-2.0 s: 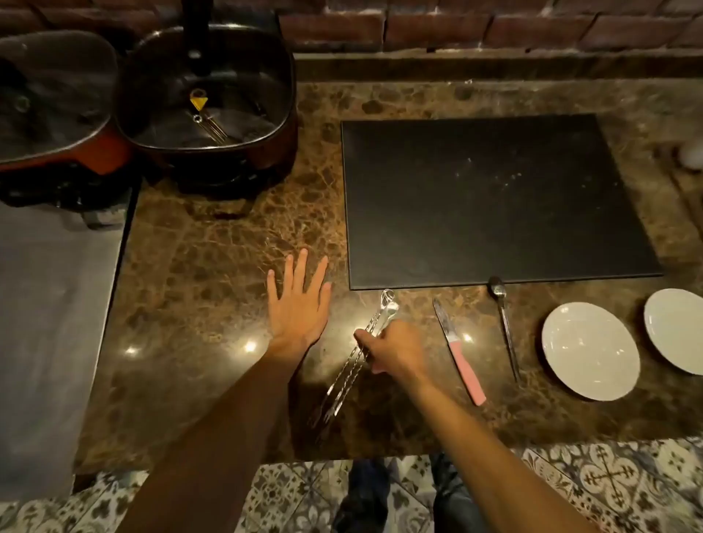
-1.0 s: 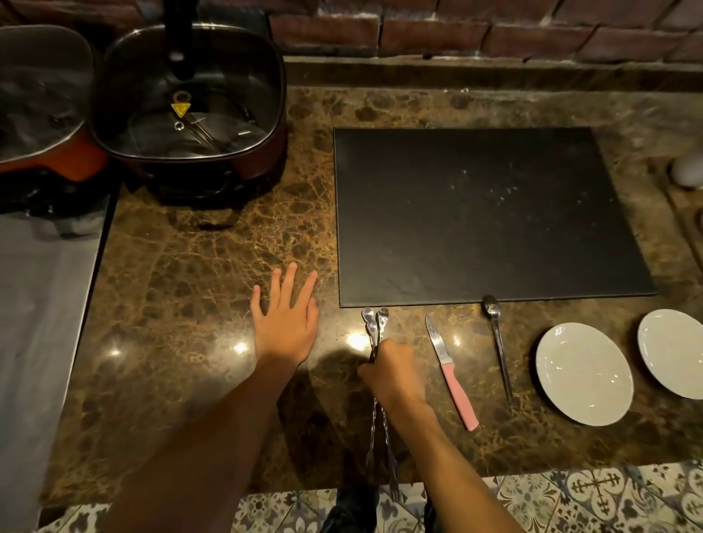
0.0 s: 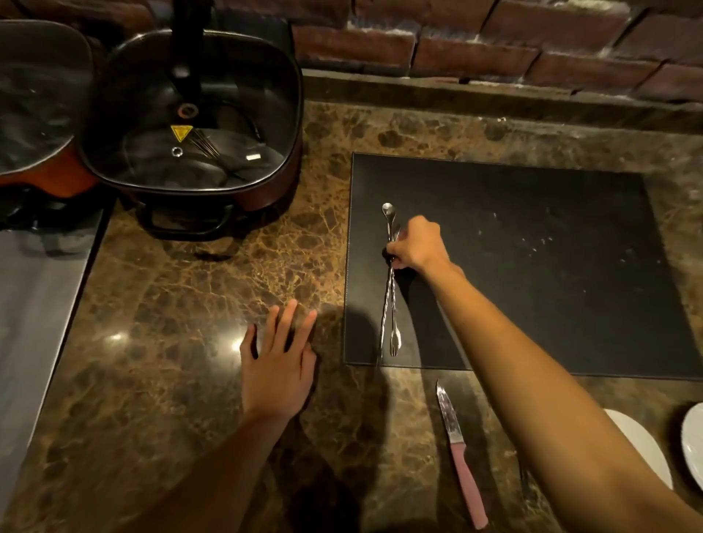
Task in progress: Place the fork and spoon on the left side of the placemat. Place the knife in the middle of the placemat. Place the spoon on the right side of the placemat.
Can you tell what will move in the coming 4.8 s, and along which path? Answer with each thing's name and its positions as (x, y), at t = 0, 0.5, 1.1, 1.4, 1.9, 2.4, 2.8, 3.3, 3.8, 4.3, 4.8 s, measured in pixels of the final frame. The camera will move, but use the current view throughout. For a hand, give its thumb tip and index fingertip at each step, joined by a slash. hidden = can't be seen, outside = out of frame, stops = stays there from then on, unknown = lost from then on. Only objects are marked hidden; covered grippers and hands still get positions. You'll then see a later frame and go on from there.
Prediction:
long twisted bar spoon with fork end: (389, 290) (389, 290) (365, 293) stops
long twisted bar spoon with fork end: (391, 280) (391, 279) (373, 285) stops
long twisted bar spoon with fork end: (393, 284) (394, 282) (376, 289) stops
pink-handled knife: (459, 453) (459, 453) (459, 453) (459, 459) (460, 299) (446, 278) stops
small metal spoon: (523, 470) (523, 470) (523, 470) (523, 470) (523, 470) (523, 470) (530, 437) (527, 407) (538, 341) (507, 279) (503, 285)
left hand: (304, 345)/(305, 313) (303, 343)/(305, 313) (304, 345)/(305, 312) (303, 345)/(305, 311) (303, 345)/(303, 312) (302, 345)/(303, 312) (302, 336)/(303, 305) (315, 296)/(313, 269) stops
right hand: (392, 249)/(399, 253) (374, 276)/(401, 270) (444, 419)/(463, 411) (446, 474)/(462, 477) (454, 313)/(464, 315) (499, 354)/(504, 357) (512, 416)/(513, 418) (516, 378)/(524, 386) (531, 327)/(536, 339) (503, 261)/(513, 267) (574, 343)/(571, 343)

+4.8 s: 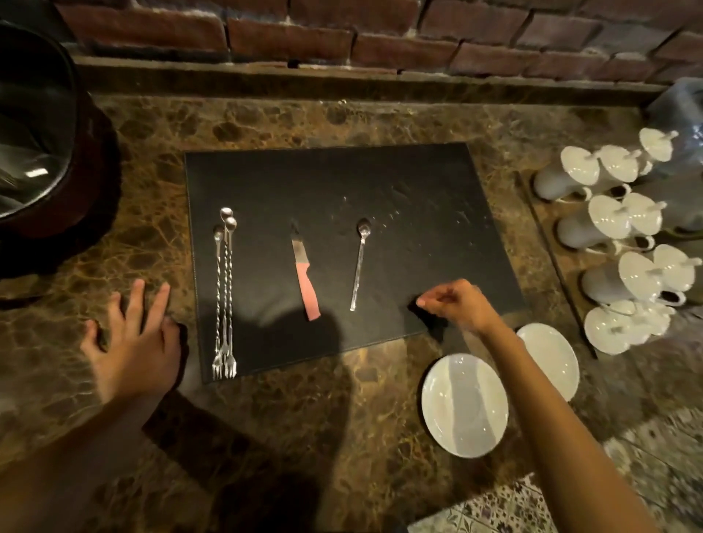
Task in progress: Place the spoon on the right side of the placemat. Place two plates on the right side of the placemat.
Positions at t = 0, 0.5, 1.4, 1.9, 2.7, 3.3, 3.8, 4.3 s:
small white plate: (465, 404) (465, 405) (446, 304) (432, 210) (417, 200) stops
small white plate: (546, 363) (546, 363) (546, 363) (546, 363) (546, 363) (524, 367) (470, 280) (465, 278)
left hand: (161, 321)/(158, 288) (170, 316)/(158, 286) (364, 387)/(358, 355) (410, 368)/(410, 337) stops
right hand: (419, 306)/(420, 305) (473, 365)/(466, 360) (480, 309)/(477, 311) (454, 231)/(464, 232) (535, 325)/(532, 318) (558, 370)/(546, 373) (500, 293)/(496, 296) (507, 295)/(507, 300)

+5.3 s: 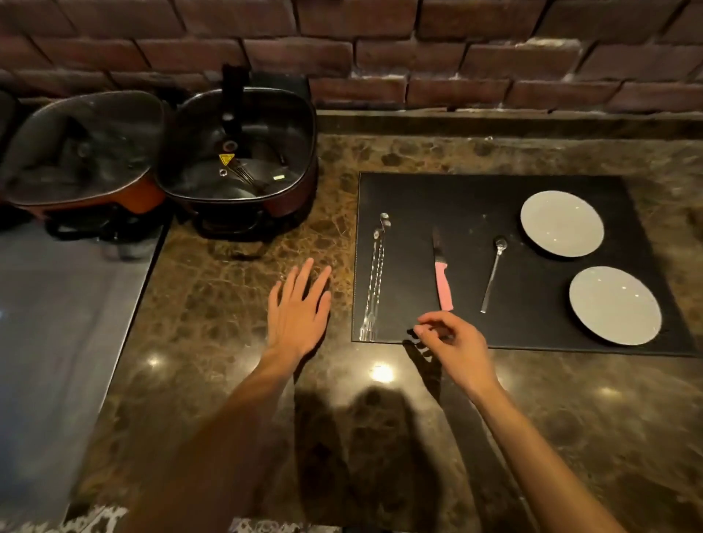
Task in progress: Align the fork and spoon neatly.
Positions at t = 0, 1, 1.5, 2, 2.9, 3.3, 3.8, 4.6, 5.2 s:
long twisted bar spoon with fork end: (370, 284) (370, 284) (370, 284) (370, 284) (370, 284) (370, 284) (370, 284) (370, 284) (359, 262)
long twisted bar spoon with fork end: (380, 280) (383, 282) (423, 280) (421, 276) (414, 275) stops
left hand: (323, 293)/(323, 268) (333, 273)/(333, 250) stops
right hand: (417, 330)/(417, 324) (381, 266)/(389, 272) (421, 264)/(422, 270) (419, 260)/(418, 265) (375, 258)/(377, 258) (382, 265)/(376, 266) (393, 275)/(385, 269) (370, 277)/(375, 273) (356, 257)/(361, 268)

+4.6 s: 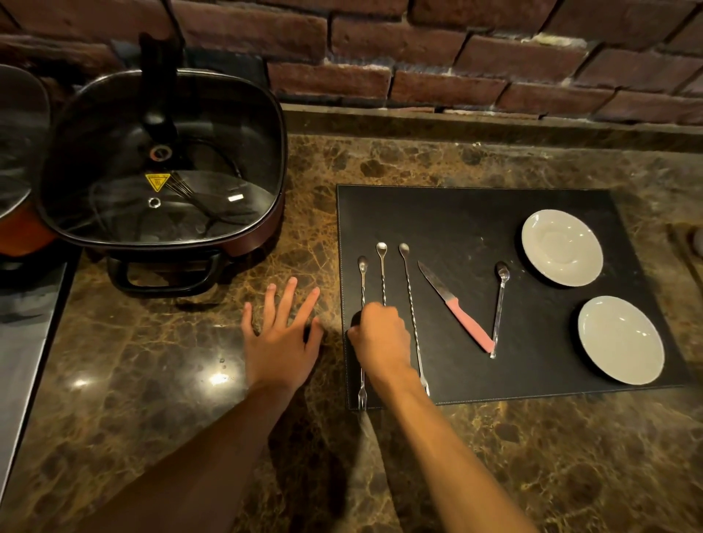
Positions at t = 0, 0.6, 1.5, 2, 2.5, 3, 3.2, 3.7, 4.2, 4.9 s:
long twisted bar spoon with fork end: (362, 332) (349, 307) (355, 312) stops
small metal spoon: (499, 309) (499, 309) (499, 309) (499, 309) (499, 309) (499, 309) (499, 309) (499, 309) (502, 311) (511, 298)
right hand: (363, 326)/(368, 318) (345, 302)/(353, 316) (367, 307)/(363, 304) (365, 309)/(359, 311) (443, 293)/(458, 288) (458, 326)/(467, 327) (461, 323)/(471, 328) (455, 322)/(466, 325) (501, 317)/(507, 322) (516, 310)/(514, 305)

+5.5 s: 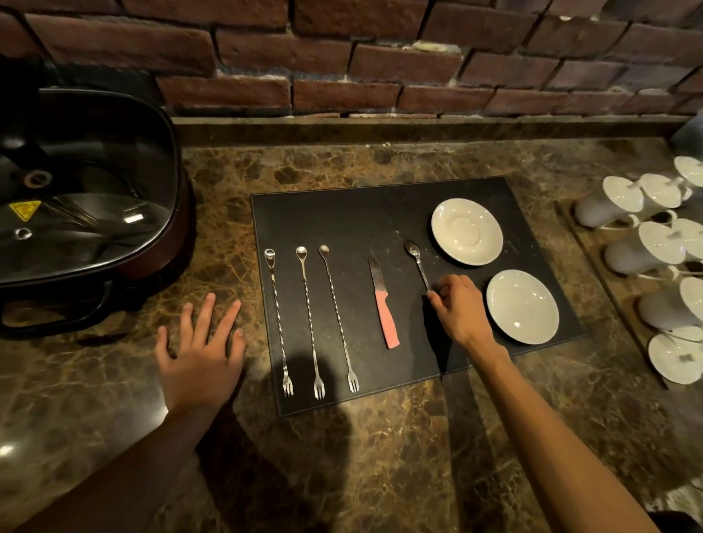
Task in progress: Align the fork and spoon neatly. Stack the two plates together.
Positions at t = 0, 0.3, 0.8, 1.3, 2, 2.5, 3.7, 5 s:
small white plate: (467, 231) (467, 231) (467, 231) (467, 231) (467, 231) (467, 231) (468, 234) (508, 282)
small white plate: (523, 307) (523, 307) (523, 307) (523, 307) (524, 307) (498, 247) (468, 230) (508, 279)
left hand: (232, 337)/(232, 306) (234, 330)/(231, 301) (317, 335)/(314, 329) (473, 336)/(470, 336) (494, 324)/(496, 321) (466, 262)/(469, 254) (437, 239)/(429, 235) (477, 285)/(467, 284)
right hand: (430, 292)/(438, 292) (436, 309)/(444, 301) (482, 326)/(486, 311) (574, 322)/(568, 310) (547, 297)/(548, 298) (523, 238)/(520, 238) (496, 223)/(488, 226) (540, 274)/(530, 274)

